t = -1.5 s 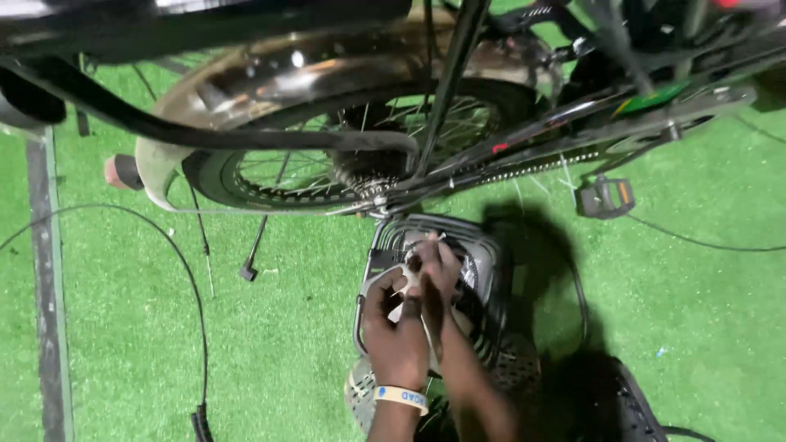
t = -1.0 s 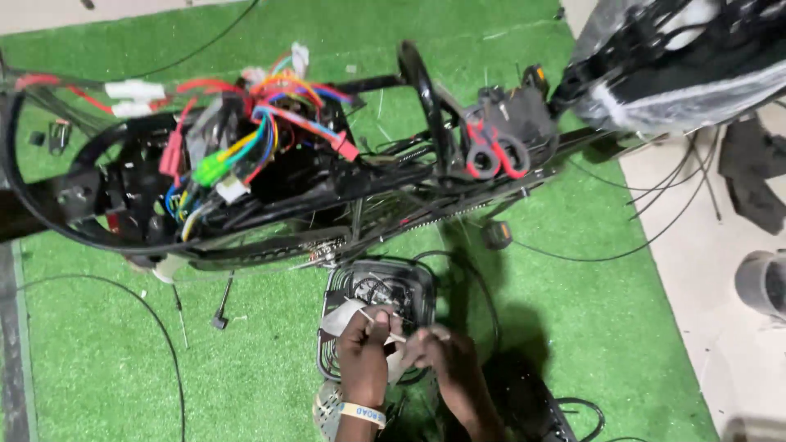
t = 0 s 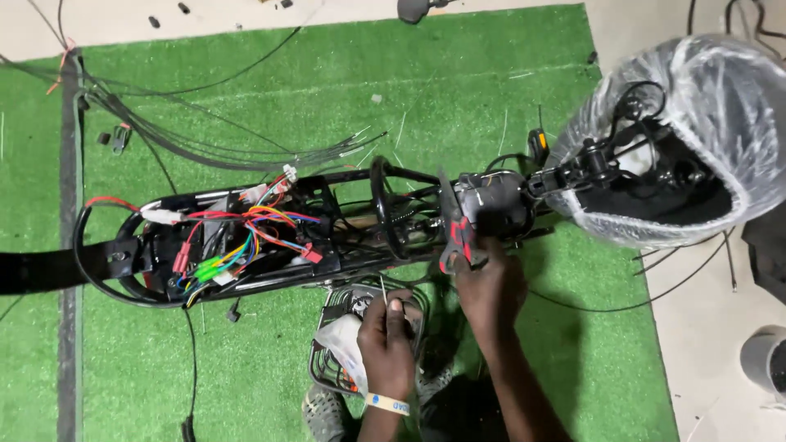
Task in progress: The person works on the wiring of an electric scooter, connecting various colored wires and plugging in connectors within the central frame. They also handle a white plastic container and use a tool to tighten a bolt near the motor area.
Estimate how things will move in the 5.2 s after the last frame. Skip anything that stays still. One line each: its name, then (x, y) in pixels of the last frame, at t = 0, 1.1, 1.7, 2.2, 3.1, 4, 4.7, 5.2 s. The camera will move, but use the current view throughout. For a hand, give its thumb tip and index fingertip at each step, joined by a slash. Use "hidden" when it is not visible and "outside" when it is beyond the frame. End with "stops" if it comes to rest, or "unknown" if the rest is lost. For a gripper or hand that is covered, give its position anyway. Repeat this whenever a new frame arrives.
white zip tie: (384, 292) (478, 338) (447, 268) (427, 271) (447, 280) (436, 271) (434, 286) (443, 301)
small translucent plastic bag: (344, 344) (366, 352) stops
red and grey scissors: (457, 236) (381, 316) stops
left hand: (394, 301)/(409, 295) (441, 328)/(440, 308) (420, 272)/(415, 257) (376, 197)/(389, 172) (379, 282)/(380, 263) (410, 270)/(385, 260) (418, 264)/(400, 251) (413, 260)/(407, 242)
right hand: (458, 255)/(474, 245) (464, 322)/(449, 326) (426, 264)/(417, 268) (403, 261)/(405, 272) (422, 268)/(419, 268) (422, 264)/(411, 268) (415, 270)/(416, 265) (464, 298)/(421, 288)

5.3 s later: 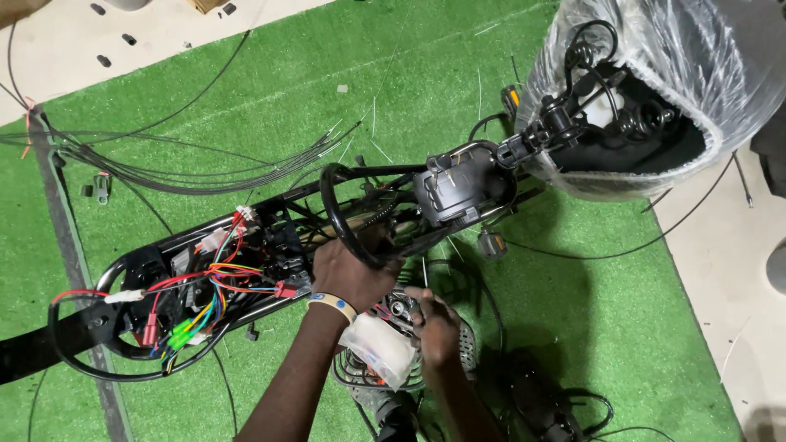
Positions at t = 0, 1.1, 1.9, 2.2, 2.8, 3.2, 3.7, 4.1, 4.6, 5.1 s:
white zip tie: (425, 277) (418, 304) (400, 278) (411, 266) (398, 276) (414, 272) (379, 218) (406, 267) (392, 253) (406, 258)
left hand: (395, 257)/(385, 240) (393, 263)/(394, 244) (389, 259)/(377, 258) (381, 260)/(394, 244) (378, 263)/(394, 244) (391, 258)/(382, 231) (389, 256)/(376, 251) (383, 262)/(372, 262) (384, 265)/(378, 257) (393, 254)/(396, 243)
right hand: (426, 290)/(408, 288) (406, 275)/(403, 263) (405, 285)/(403, 278) (423, 284)/(411, 270) (415, 274)/(413, 272) (429, 285)/(430, 285) (388, 274)/(388, 271) (403, 270)/(410, 267) (394, 249)/(386, 242) (432, 268)/(428, 243)

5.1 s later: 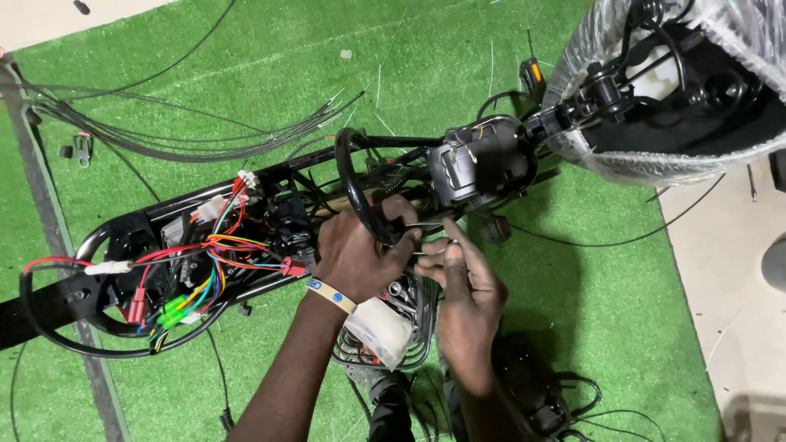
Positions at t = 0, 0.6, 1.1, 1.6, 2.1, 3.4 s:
white zip tie: (422, 239) (426, 235) (425, 233) (417, 235) (425, 260) (407, 246)
left hand: (408, 234)/(412, 222) (403, 238)/(412, 226) (414, 236)/(416, 220) (414, 239)/(417, 219) (402, 246)/(407, 225) (393, 257)/(365, 263)
right hand: (452, 251)/(447, 223) (448, 242)/(443, 239) (424, 236)/(425, 230) (431, 239)/(424, 230) (458, 284)/(446, 279) (415, 262)/(408, 269)

